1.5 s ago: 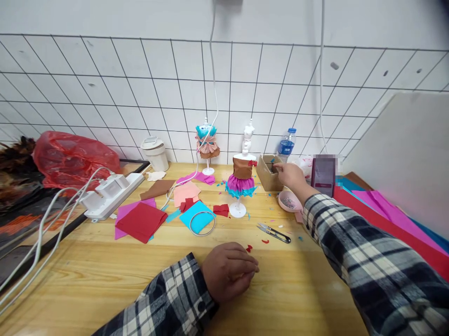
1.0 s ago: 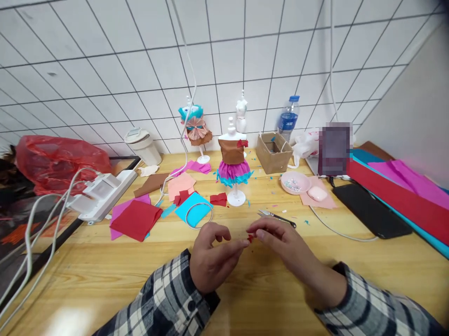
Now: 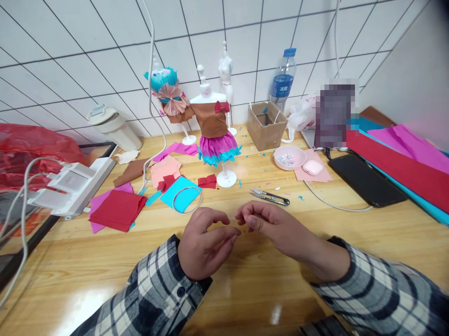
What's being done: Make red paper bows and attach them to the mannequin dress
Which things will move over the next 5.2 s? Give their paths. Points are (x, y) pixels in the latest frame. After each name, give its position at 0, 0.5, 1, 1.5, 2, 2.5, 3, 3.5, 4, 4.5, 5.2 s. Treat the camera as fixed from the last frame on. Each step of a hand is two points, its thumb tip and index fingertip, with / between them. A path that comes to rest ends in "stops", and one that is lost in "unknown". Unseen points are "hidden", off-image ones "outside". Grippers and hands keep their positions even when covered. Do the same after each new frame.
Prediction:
left hand: (228, 236)/(239, 235) (228, 238)/(242, 238) (232, 237)/(244, 238) (229, 227)/(238, 223) (221, 219)/(230, 219) (226, 223)/(236, 221) (233, 223)/(240, 221) (238, 228)/(243, 223) (225, 213)/(228, 205) (229, 215)/(232, 210) (232, 215)/(240, 229)
right hand: (242, 220)/(241, 226) (240, 234)/(239, 233) (244, 230)/(245, 238) (244, 224)/(234, 225) (251, 228)/(227, 217) (241, 218)/(235, 214) (244, 220)/(245, 222) (248, 229)/(248, 229) (251, 214)/(239, 183) (246, 220)/(236, 183) (246, 217)/(240, 188)

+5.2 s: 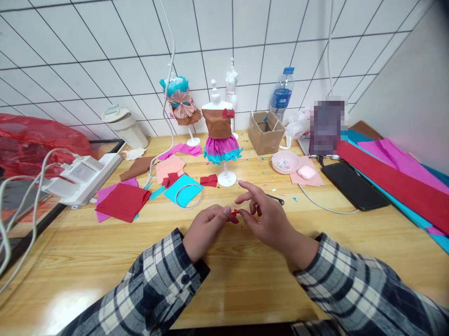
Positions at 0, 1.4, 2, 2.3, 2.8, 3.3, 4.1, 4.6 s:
small red paper bow: (234, 214) (236, 212) (236, 215) (236, 217) (234, 222) (235, 226) (232, 221) (234, 222)
left hand: (231, 208)/(237, 223) (235, 215)/(237, 218) (235, 219)/(238, 219) (236, 218)/(238, 223) (232, 219)/(234, 231) (233, 224)/(237, 229) (232, 221)/(231, 229) (232, 222)/(231, 229)
right hand: (243, 212)/(240, 185) (239, 215)/(240, 198) (239, 217)/(241, 198) (239, 220)/(239, 200) (241, 220)/(235, 215) (243, 221)/(234, 223) (239, 224)/(235, 223) (240, 224)/(237, 224)

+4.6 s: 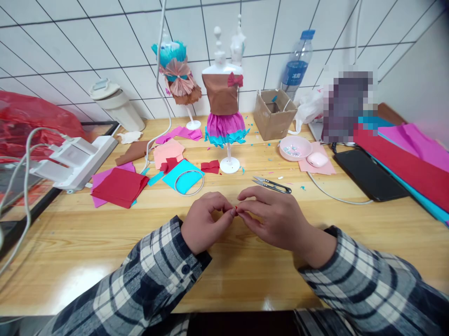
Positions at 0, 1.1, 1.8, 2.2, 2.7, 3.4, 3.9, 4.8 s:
small red paper bow: (236, 211) (237, 212) (236, 207) (236, 208) (236, 207) (235, 200) (238, 206) (241, 193)
left hand: (235, 210)/(233, 218) (237, 210)/(238, 219) (235, 207)/(235, 210) (235, 211)/(233, 214) (236, 208)/(235, 215) (241, 206)/(236, 205) (237, 204)/(234, 208) (229, 189)/(228, 183)
right hand: (244, 213)/(240, 213) (248, 209)/(240, 201) (239, 212)/(239, 212) (239, 210)/(241, 210) (238, 207)/(241, 211) (238, 203)/(240, 204) (240, 206)/(243, 208) (243, 194)/(245, 196)

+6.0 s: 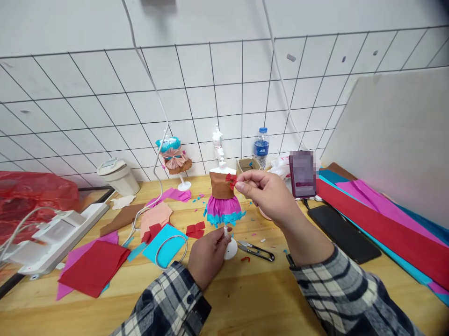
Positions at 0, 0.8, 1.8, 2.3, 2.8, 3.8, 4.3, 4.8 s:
small red paper bow: (234, 183) (228, 186) (215, 180) (223, 181) (225, 180) (232, 185) stops
mannequin with brown top and magenta skirt: (224, 199) (221, 200) (212, 195) (217, 198) (218, 196) (222, 202) stops
left hand: (228, 237)/(231, 230) (228, 237)/(231, 234) (231, 237)/(232, 233) (230, 239)/(233, 235) (231, 239)/(232, 235) (231, 240)/(233, 238) stops
right hand: (237, 184)/(236, 186) (229, 187)/(230, 190) (232, 187)/(231, 185) (239, 194)/(221, 185) (233, 185)/(230, 179) (233, 186)/(236, 189) (229, 185)/(233, 191) (232, 185)/(233, 187)

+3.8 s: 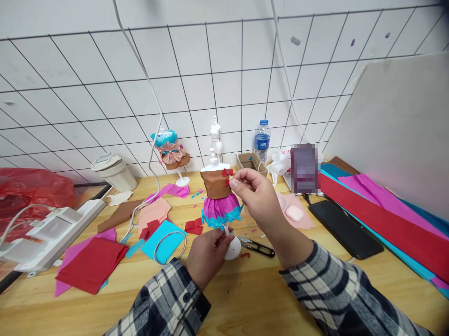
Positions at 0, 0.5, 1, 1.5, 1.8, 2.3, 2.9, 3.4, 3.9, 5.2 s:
right hand: (230, 182)/(233, 185) (226, 181)/(230, 187) (230, 181)/(231, 183) (228, 183)/(230, 185) (225, 188)/(229, 191) (227, 183)/(227, 186) (228, 180)/(230, 185) (228, 180)/(235, 186) (236, 172)/(239, 176) (241, 171)/(241, 174)

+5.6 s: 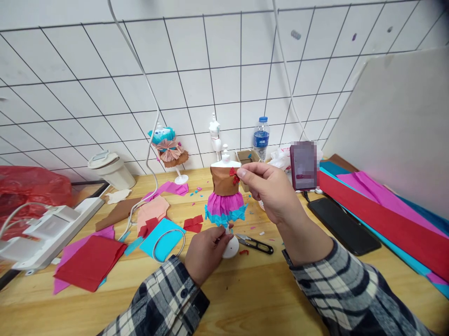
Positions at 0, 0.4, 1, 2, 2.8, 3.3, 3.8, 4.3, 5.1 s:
small red paper bow: (235, 178) (237, 177) (236, 182) (230, 176) (233, 177) (217, 189) stops
mannequin with brown top and magenta skirt: (226, 194) (227, 194) (226, 198) (223, 194) (225, 195) (215, 203) (217, 198) (212, 200) (212, 200)
black-handled thread snips: (256, 244) (256, 244) (256, 244) (256, 244) (256, 244) (256, 244) (249, 251) (260, 242) (253, 233)
left hand: (230, 235)/(231, 235) (230, 234)/(231, 237) (230, 235)/(230, 238) (230, 235)/(230, 240) (229, 235)/(230, 236) (222, 227)/(224, 227) (222, 227)/(220, 232) (220, 230)/(221, 226) (222, 233)/(223, 238)
right hand: (238, 170)/(239, 173) (238, 169)/(240, 173) (237, 171)/(246, 154) (235, 186)/(228, 185) (242, 176)/(236, 171) (247, 179)/(237, 171) (257, 247)/(251, 240) (272, 228)/(266, 230) (221, 194)/(224, 168)

